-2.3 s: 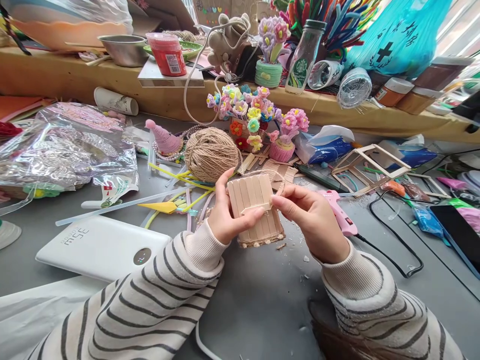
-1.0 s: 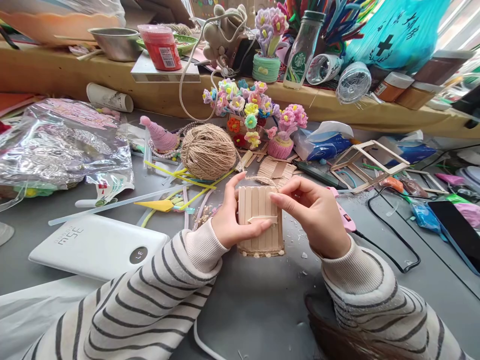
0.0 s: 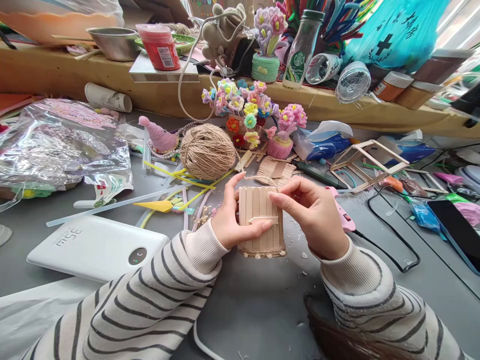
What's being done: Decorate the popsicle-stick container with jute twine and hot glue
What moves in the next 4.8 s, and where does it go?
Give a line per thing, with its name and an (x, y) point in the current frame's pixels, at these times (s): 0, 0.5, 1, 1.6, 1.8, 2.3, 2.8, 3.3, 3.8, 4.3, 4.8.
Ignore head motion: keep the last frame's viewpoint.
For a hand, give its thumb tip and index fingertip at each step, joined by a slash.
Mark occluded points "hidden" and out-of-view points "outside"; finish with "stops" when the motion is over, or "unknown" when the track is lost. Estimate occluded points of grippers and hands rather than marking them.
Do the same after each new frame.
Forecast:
popsicle-stick container: (262, 221) (265, 217) (266, 217) (251, 197) (250, 196) (260, 210) (262, 215) (255, 206) stops
thin wooden stick sliver: hidden hidden hidden (274, 191) (270, 198) (275, 199) (285, 194) (268, 205) stops
left hand: (272, 224)/(243, 174) (275, 230)/(239, 171) (274, 227)/(241, 173) (255, 193)/(217, 170) (254, 193)/(216, 170) (262, 204)/(240, 181) (262, 199)/(259, 188) (258, 202)/(234, 182) (261, 202)/(230, 180) (263, 202)/(229, 180) (261, 203)/(233, 185)
right hand: (271, 195)/(279, 200) (274, 190)/(282, 195) (275, 190)/(282, 195) (288, 182)/(292, 184) (285, 192)/(291, 194) (293, 190)/(296, 188) (289, 194)/(288, 188) (275, 206)/(272, 210) stops

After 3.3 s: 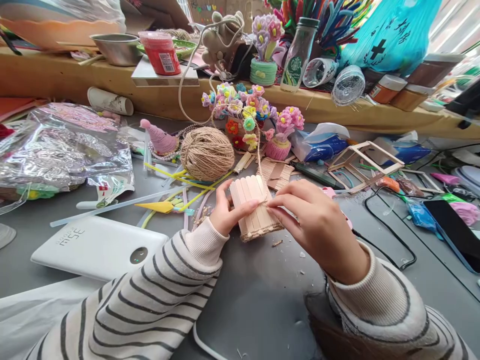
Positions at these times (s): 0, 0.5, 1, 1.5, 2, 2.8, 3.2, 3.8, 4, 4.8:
popsicle-stick container: (253, 206) (252, 206) (251, 206) (253, 209) (254, 209) (252, 208) (251, 208) (246, 202) (242, 201) (239, 197)
left hand: (256, 202)/(233, 183) (259, 202)/(229, 182) (261, 202)/(228, 182) (259, 203)/(233, 186) (260, 203)/(234, 186) (257, 203)/(233, 186) (258, 205)/(229, 184) (261, 208)/(220, 177) (256, 207)/(216, 176) (256, 204)/(215, 176)
right hand: (272, 206)/(270, 210) (269, 204)/(267, 209) (269, 203)/(267, 212) (270, 203)/(268, 211) (272, 205)/(270, 213) (273, 204)/(270, 210) (270, 204)/(268, 210) (271, 205)/(269, 210) (274, 202)/(271, 202) (264, 209)/(261, 202)

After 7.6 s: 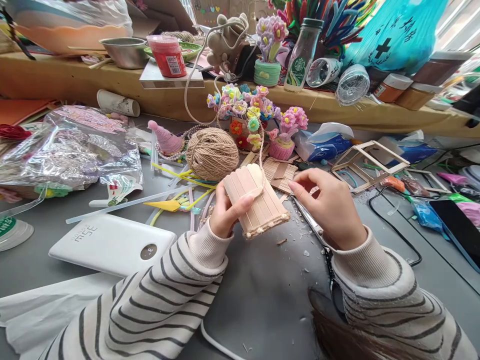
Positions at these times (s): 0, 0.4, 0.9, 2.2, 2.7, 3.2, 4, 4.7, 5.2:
pink hot glue gun: (331, 202) (331, 202) (331, 202) (331, 202) (331, 202) (326, 198) (323, 195) (324, 177) (317, 180)
left hand: (250, 196)/(239, 174) (270, 217)/(232, 173) (271, 216)/(231, 172) unknown
right hand: (291, 182)/(296, 192) (275, 188)/(279, 193) (272, 189)/(278, 193) (282, 211)/(286, 211) (250, 208)/(235, 189) (282, 171)/(273, 165) (323, 206)/(330, 206) (315, 192)/(334, 177) (308, 196)/(329, 182)

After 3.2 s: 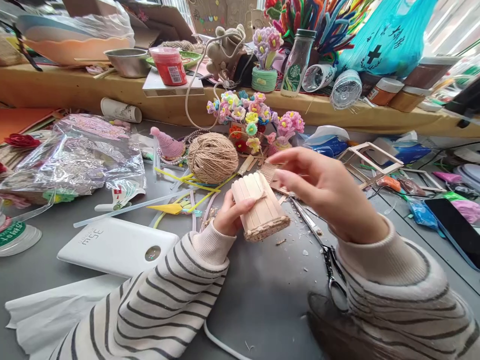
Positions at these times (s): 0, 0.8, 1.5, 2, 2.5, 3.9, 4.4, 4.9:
pink hot glue gun: (328, 202) (321, 196) (321, 179) (315, 182) (317, 182) (319, 181) stops
right hand: (279, 174)/(271, 168) (321, 207)/(328, 206) (312, 193)/(330, 179) (305, 197)/(325, 183) (305, 198)/(327, 184) (305, 199)/(330, 184) stops

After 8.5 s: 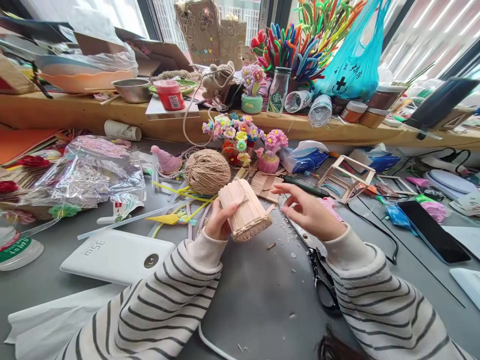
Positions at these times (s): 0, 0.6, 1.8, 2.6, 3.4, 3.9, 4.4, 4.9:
popsicle-stick container: (244, 209) (246, 212) (256, 226) (252, 220) (248, 221) stops
thin wooden stick sliver: hidden hidden hidden (259, 210) (258, 219) stops
left hand: (238, 201)/(236, 189) (239, 203)/(238, 190) (256, 221)/(244, 201) (247, 211)/(239, 200) (245, 217)/(228, 192) (245, 220)/(229, 192) (246, 220)/(230, 192) (245, 219)/(233, 194)
right hand: (283, 209)/(273, 188) (307, 175)/(307, 185) (271, 202)/(260, 201) (271, 208)/(270, 205) (272, 216)/(274, 217) (273, 217)/(277, 219) (272, 215)/(276, 216) (270, 213)/(274, 216)

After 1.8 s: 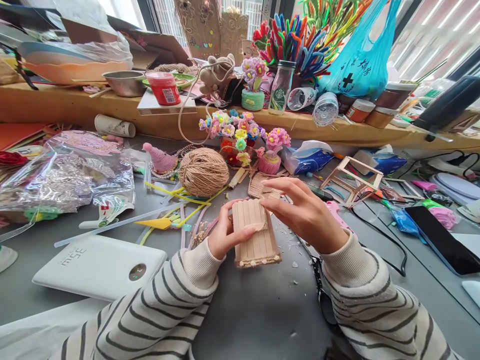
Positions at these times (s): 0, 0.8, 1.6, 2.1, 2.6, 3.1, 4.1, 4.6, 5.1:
popsicle-stick container: (255, 233) (251, 226) (246, 228) stops
thin wooden stick sliver: hidden (259, 217) (258, 228) (258, 230) (256, 229) (255, 227) stops
left hand: (256, 228)/(242, 205) (245, 217)/(237, 203) (243, 225)/(225, 195) (243, 229)/(226, 195) (245, 229)/(227, 196) (243, 227)/(230, 197) (247, 227)/(235, 202) stops
right hand: (272, 208)/(260, 207) (273, 215)/(272, 212) (274, 225)/(276, 226) (275, 226)/(279, 228) (273, 224)/(278, 225) (272, 222)/(275, 225) (266, 229)/(262, 219) (260, 230)/(261, 225) (261, 229)/(262, 225)

